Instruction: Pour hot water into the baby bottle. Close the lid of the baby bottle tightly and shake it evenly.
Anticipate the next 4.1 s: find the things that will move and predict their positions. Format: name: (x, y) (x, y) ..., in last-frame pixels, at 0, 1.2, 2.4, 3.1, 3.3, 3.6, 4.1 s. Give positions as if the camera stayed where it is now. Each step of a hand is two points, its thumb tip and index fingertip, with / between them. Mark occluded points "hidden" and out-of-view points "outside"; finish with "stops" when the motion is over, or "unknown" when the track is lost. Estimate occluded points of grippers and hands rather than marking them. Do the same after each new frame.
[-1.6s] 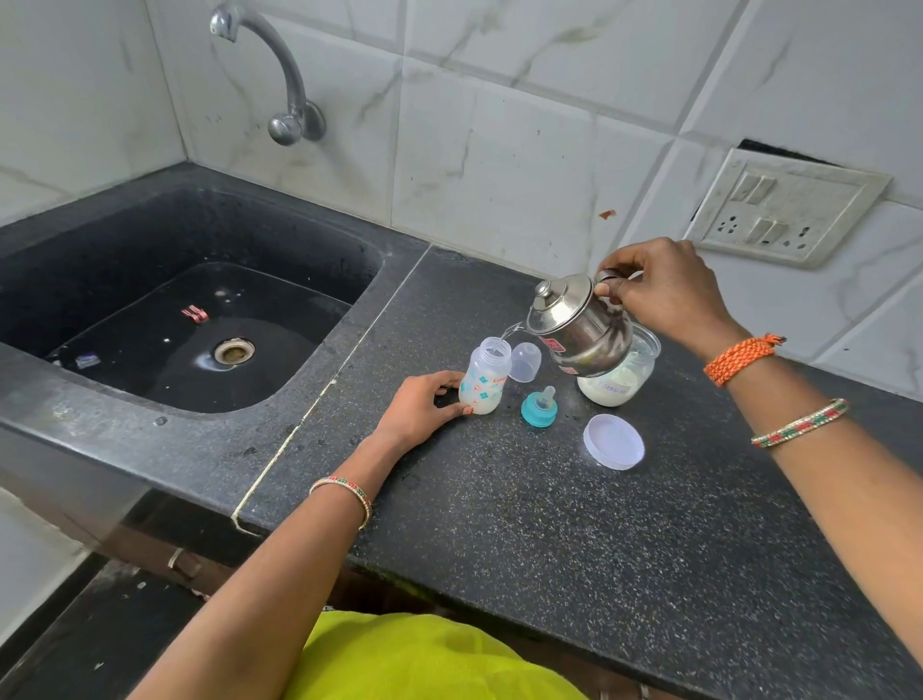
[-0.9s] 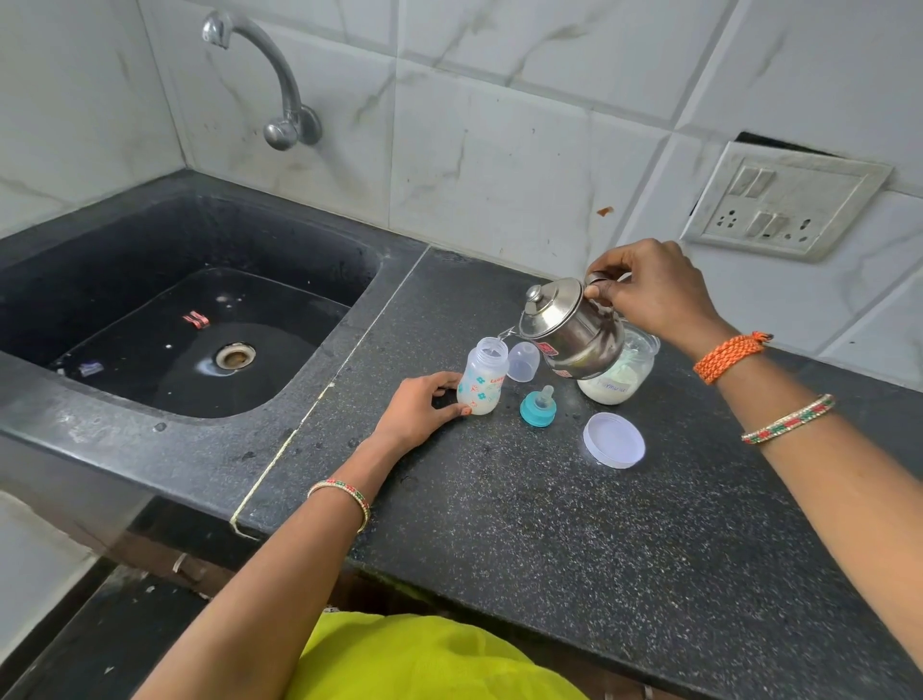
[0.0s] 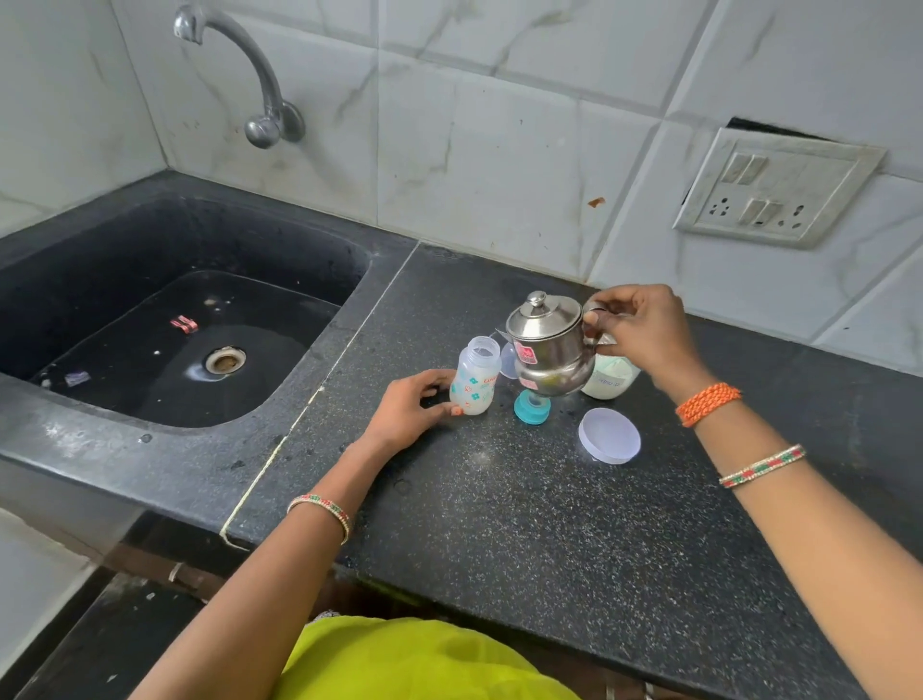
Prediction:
small steel lidded pot: (549, 346) (529, 270) stops
teal ring with nipple: (532, 407) (532, 407) (532, 407) (499, 332) (486, 345) stops
left hand: (460, 411)/(454, 373) (513, 255)/(511, 248) (502, 314)/(478, 281) (486, 406)/(474, 370) stops
right hand: (589, 317)/(586, 304) (562, 269)/(560, 257) (551, 377)/(550, 361) (490, 342)/(507, 329) (474, 357)/(490, 338) (461, 344)/(508, 349) (482, 373)/(490, 327)

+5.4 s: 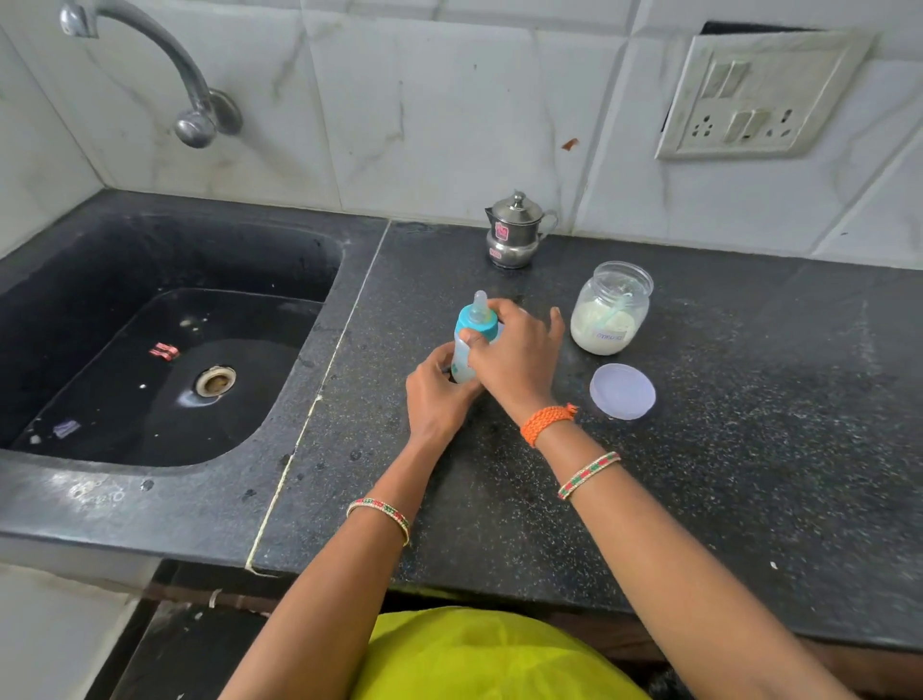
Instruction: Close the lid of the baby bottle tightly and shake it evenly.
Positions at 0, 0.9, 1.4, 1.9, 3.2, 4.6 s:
patterned baby bottle: (466, 358) (461, 359) (472, 377) (458, 366) (467, 385) (459, 385)
teal ring with nipple: (477, 319) (475, 325) (473, 331) (467, 331) (473, 348) (470, 353)
clear dome bottle cap: (517, 328) (517, 328) (517, 328) (517, 328) (517, 328) (468, 335)
left hand: (491, 373)/(467, 346) (471, 372)/(472, 341) (464, 381)/(475, 353) (466, 374)/(466, 362) (494, 394)/(468, 349) (481, 403)/(466, 363)
right hand: (466, 331)/(484, 308) (457, 330)/(478, 303) (452, 351)/(452, 325) (442, 330)/(463, 313) (437, 345)/(462, 337) (452, 353)/(460, 319)

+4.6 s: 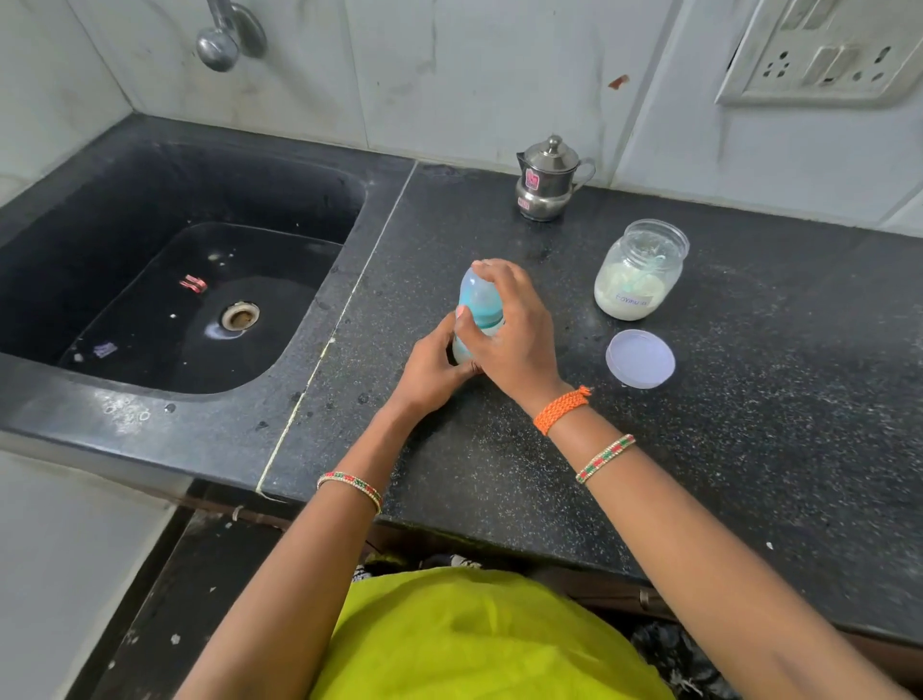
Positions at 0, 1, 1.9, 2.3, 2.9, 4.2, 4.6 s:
patterned baby bottle: (470, 339) (474, 339) (675, 80) (583, 169) (564, 214) (588, 190) (684, 154)
teal ring with nipple: (483, 307) (478, 308) (747, 98) (645, 103) (615, 153) (648, 129) (734, 175)
clear dome bottle cap: (480, 289) (481, 289) (763, 105) (675, 73) (641, 125) (678, 98) (750, 186)
left hand: (491, 359)/(480, 317) (483, 365)/(482, 317) (448, 221)/(459, 202) (485, 314)/(468, 261) (481, 325)/(465, 266) (548, 177)/(569, 204) (534, 205)/(538, 214)
right hand: (462, 306)/(475, 271) (455, 343)/(479, 269) (692, 60)/(707, 89) (607, 125)/(699, 58) (581, 177)/(661, 112) (620, 169)/(692, 73) (728, 119)/(702, 132)

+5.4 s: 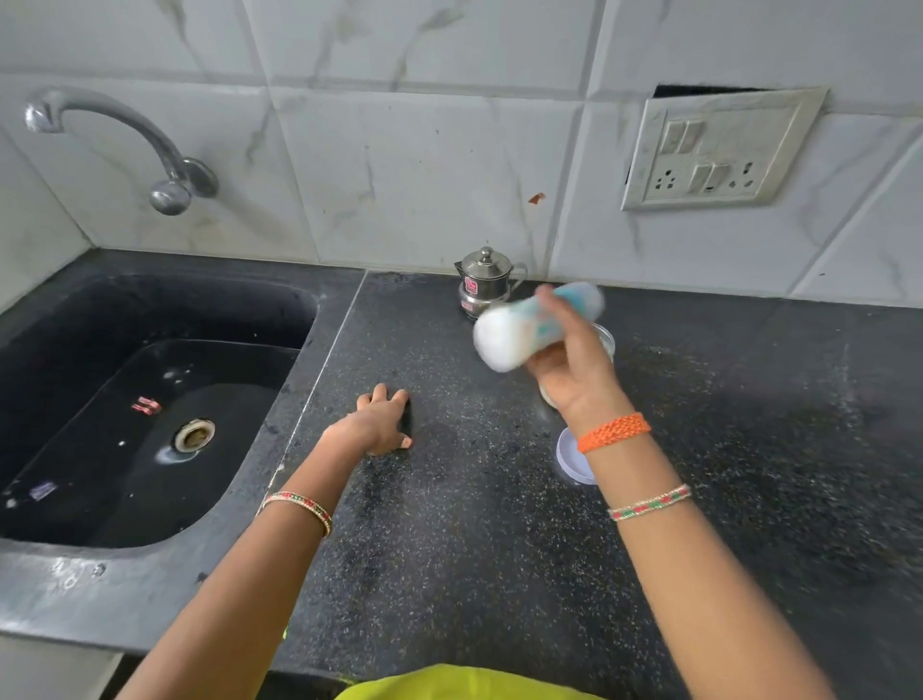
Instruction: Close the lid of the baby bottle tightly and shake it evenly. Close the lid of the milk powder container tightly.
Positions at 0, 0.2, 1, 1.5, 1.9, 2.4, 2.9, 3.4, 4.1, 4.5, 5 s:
patterned baby bottle: (515, 332) (489, 345) (493, 298) (539, 223) (484, 302) (476, 343) (442, 402) stops
teal ring with nipple: (568, 305) (540, 314) (551, 240) (620, 200) (543, 255) (494, 291) (446, 363) (441, 375) stops
clear dome bottle cap: (586, 300) (562, 307) (571, 220) (653, 190) (569, 233) (504, 266) (447, 344) (440, 357) stops
clear milk powder jar: (580, 365) (580, 365) (580, 365) (580, 365) (580, 365) (580, 365) (580, 365) (580, 365) (580, 365) (656, 356) (631, 363)
round lavender jar lid: (578, 455) (578, 455) (578, 455) (578, 455) (578, 455) (578, 455) (578, 455) (578, 455) (669, 375) (612, 331) (602, 343)
left hand: (407, 442)/(402, 394) (407, 441)/(404, 393) (446, 336)/(458, 327) (411, 279)/(434, 266) (419, 287)/(445, 273) (394, 365)/(418, 350) (377, 418)/(399, 404) (434, 443)/(457, 434) (574, 406)/(532, 348) (607, 385)/(566, 334) (603, 385)/(567, 337)
right hand: (536, 290)/(540, 295) (516, 302)/(525, 310) (522, 240)/(539, 229) (562, 185)/(575, 186) (513, 252)/(527, 249) (467, 315)/(477, 294) (424, 381)/(437, 352) (468, 410)/(493, 379) (628, 398)/(650, 316) (593, 362)/(559, 288) (551, 318)/(587, 295)

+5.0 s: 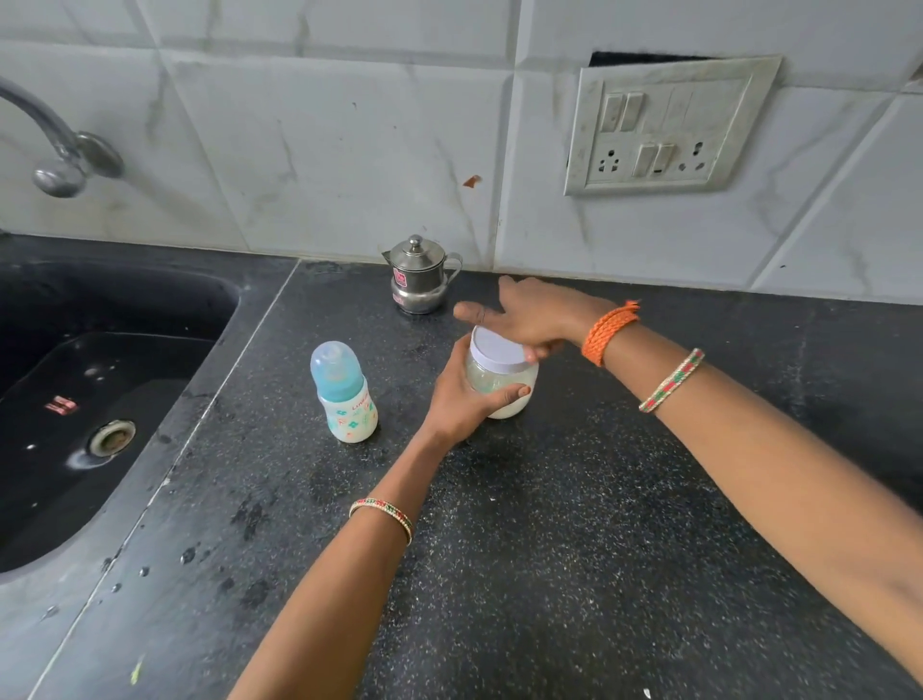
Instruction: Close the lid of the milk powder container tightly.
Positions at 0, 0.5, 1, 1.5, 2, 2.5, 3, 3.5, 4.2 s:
patterned baby bottle: (349, 413) (349, 413) (349, 413) (349, 413) (349, 413) (349, 413) (349, 413) (349, 413) (452, 400)
teal ring with nipple: (339, 380) (339, 380) (339, 380) (339, 380) (339, 380) (339, 380) (339, 380) (339, 380) (452, 369)
clear dome bottle cap: (333, 361) (333, 361) (333, 361) (333, 361) (333, 361) (333, 361) (333, 361) (333, 361) (454, 349)
clear milk powder jar: (503, 378) (501, 376) (502, 377) (501, 383) (497, 380) (510, 311) (501, 284) stops
round lavender jar lid: (500, 348) (498, 340) (497, 343) (492, 347) (503, 345) (521, 280) (505, 257) stops
left hand: (524, 390)/(490, 336) (524, 391)/(487, 337) (519, 398)/(484, 340) (530, 405)/(491, 345) (473, 441)/(458, 367) (418, 352)/(401, 316) (448, 346)/(445, 313) (318, 452)/(338, 438) (310, 455)/(335, 451)
right hand: (458, 317)/(510, 289) (482, 354)/(483, 284) (483, 361)/(468, 297) (474, 355)/(490, 318) (499, 369)/(541, 329) (486, 332)/(527, 300) (486, 308)/(514, 273) (387, 425)/(402, 364) (433, 415)/(462, 392)

